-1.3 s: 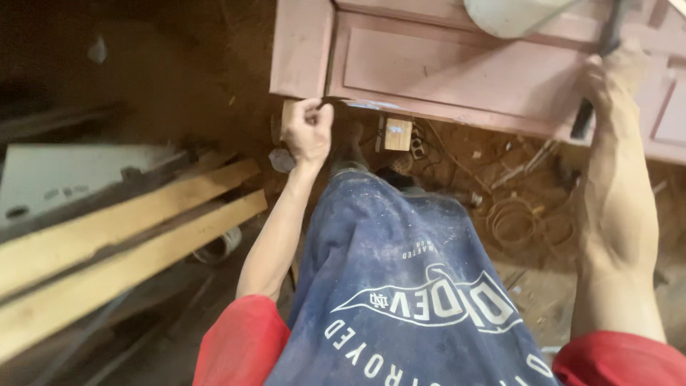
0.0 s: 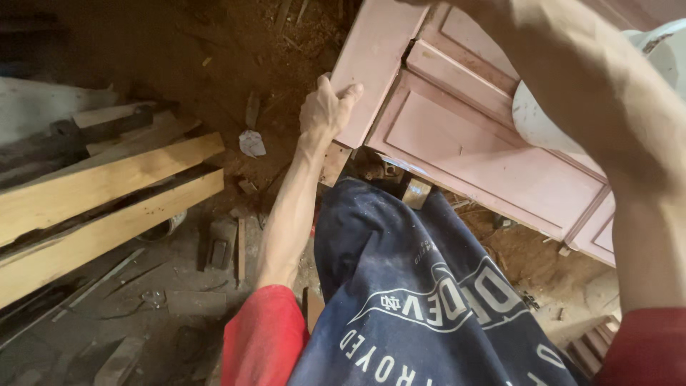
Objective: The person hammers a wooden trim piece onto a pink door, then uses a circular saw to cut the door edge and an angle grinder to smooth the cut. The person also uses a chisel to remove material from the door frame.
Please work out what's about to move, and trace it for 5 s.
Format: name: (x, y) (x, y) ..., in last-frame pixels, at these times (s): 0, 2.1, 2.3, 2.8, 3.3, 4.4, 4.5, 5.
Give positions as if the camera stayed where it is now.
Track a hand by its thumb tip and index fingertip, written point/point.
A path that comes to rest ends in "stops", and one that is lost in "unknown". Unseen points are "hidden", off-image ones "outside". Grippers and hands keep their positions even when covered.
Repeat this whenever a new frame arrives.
claw hammer with dark handle: hidden (328, 6) (344, 20) (425, 135) (375, 237) outside outside outside
left hand: (359, 82)/(324, 76) (362, 87)/(327, 73) (356, 95)/(320, 73) (352, 101)/(311, 66) (347, 88)/(318, 80) outside outside outside
right hand: (467, 23)/(464, 4) outside (353, 36)/(356, 30) (417, 133)/(424, 125) (380, 232)/(383, 223) outside outside outside

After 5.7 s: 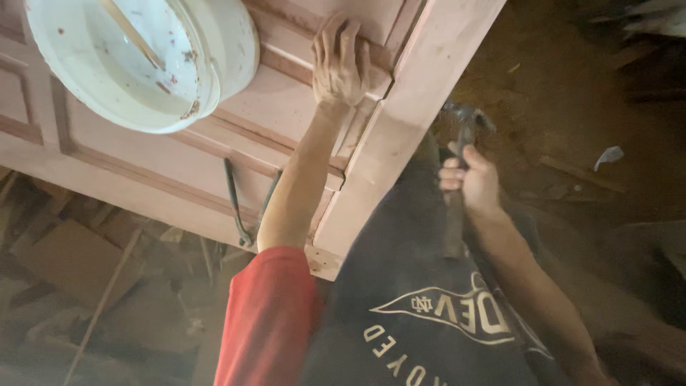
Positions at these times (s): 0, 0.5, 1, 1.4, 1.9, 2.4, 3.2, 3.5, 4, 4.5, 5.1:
claw hammer with dark handle: (459, 177) (463, 177) (458, 198) (471, 192) (465, 236) (449, 236) (514, 253) (590, 234) (659, 72) (604, 86) (575, 96)
left hand: (364, 46)/(356, 25) (390, 41)/(379, 45) (397, 60)/(394, 51) (398, 136)/(384, 84) (398, 107)/(410, 80) (398, 94)/(400, 77) (375, 132)/(371, 111) (441, 191)/(430, 146) (470, 131)/(469, 85) (419, 143)/(426, 87) (401, 156)/(400, 100)
right hand: (468, 153)/(455, 153) (472, 161)/(457, 162) (473, 175)/(459, 174) (483, 169)/(468, 171) (474, 209)/(458, 205) (456, 210)/(443, 210) (537, 236)/(515, 226) (611, 211)/(603, 198) (654, 65)/(650, 55) (595, 65)/(583, 57) (565, 77)/(554, 65)

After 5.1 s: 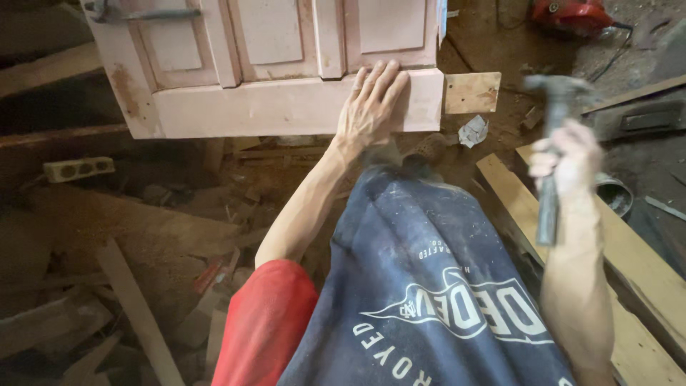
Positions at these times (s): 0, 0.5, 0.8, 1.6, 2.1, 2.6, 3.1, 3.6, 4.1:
claw hammer with dark handle: (553, 155) (536, 136) (530, 103) (539, 108) (481, 150) (466, 147) (469, 133) (487, 97) (569, 188)
left hand: (381, 130)/(402, 70) (387, 132)/(367, 125) (415, 99)/(422, 101) (375, 117)/(369, 118) (349, 160)/(339, 156) (350, 160)/(341, 155) (364, 140)/(351, 133) (374, 104)/(364, 100) (452, 101)/(467, 71)
right hand: (555, 132)/(554, 117) (531, 129)/(553, 103) (517, 101)/(527, 68) (530, 92)/(514, 83) (468, 141)/(460, 143) (453, 145)/(441, 146) (451, 130)/(443, 134) (464, 86)/(464, 90) (559, 157)/(558, 159)

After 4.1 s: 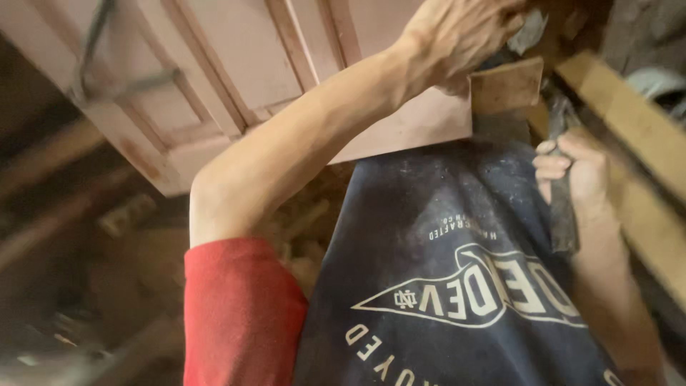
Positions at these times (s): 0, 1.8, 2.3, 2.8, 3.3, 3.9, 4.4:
claw hammer with dark handle: (560, 172) (500, 146) (559, 111) (545, 81) (567, 91) (560, 38) (545, 37)
right hand: (567, 136)/(564, 137) (504, 116)/(506, 129) (612, 87)/(581, 89) (577, 49)/(552, 56) (582, 65)/(568, 81) (591, 16)/(575, 38) (640, 4)/(620, 24)

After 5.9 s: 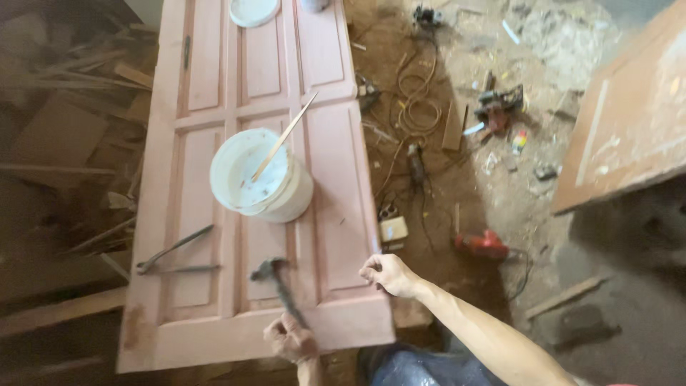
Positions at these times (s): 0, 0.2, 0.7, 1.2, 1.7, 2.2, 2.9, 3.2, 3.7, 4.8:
small open red and white tin can: (313, 3) (313, 3) (313, 3) (313, 3) outside (422, 67) (601, 185) (661, 197) outside hidden
left hand: (285, 313)/(287, 321) (328, 302)/(332, 306) (448, 195)/(446, 210) (397, 107)/(402, 123) (391, 112)/(397, 127) (427, 76)/(436, 93) (565, 107)/(549, 116) (622, 131)/(616, 134) outside (476, 114)/(471, 115)
right hand: (362, 269)/(366, 271) (430, 229)/(428, 242) (508, 206)/(501, 206) (447, 112)/(444, 106) outside (448, 44)/(453, 44) (626, 167)/(630, 173) outside outside (563, 115)/(560, 119)

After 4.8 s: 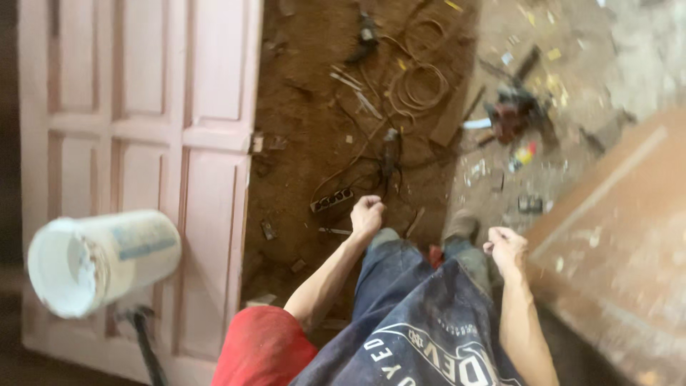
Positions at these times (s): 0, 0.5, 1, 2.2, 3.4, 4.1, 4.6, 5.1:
left hand: (381, 205)/(379, 198) (385, 228)/(376, 227) (346, 230)/(337, 234) (441, 253)/(440, 258) (405, 177)/(395, 184) (407, 166)/(395, 175) (471, 218)/(462, 222) (477, 234)/(468, 230)
right hand: (490, 229)/(488, 229) (504, 193)/(492, 184) (389, 159)/(394, 164) (405, 189)/(401, 184) (431, 69)/(443, 66) (459, 41)/(460, 44) (428, 71)/(433, 71) (413, 102)/(413, 103)

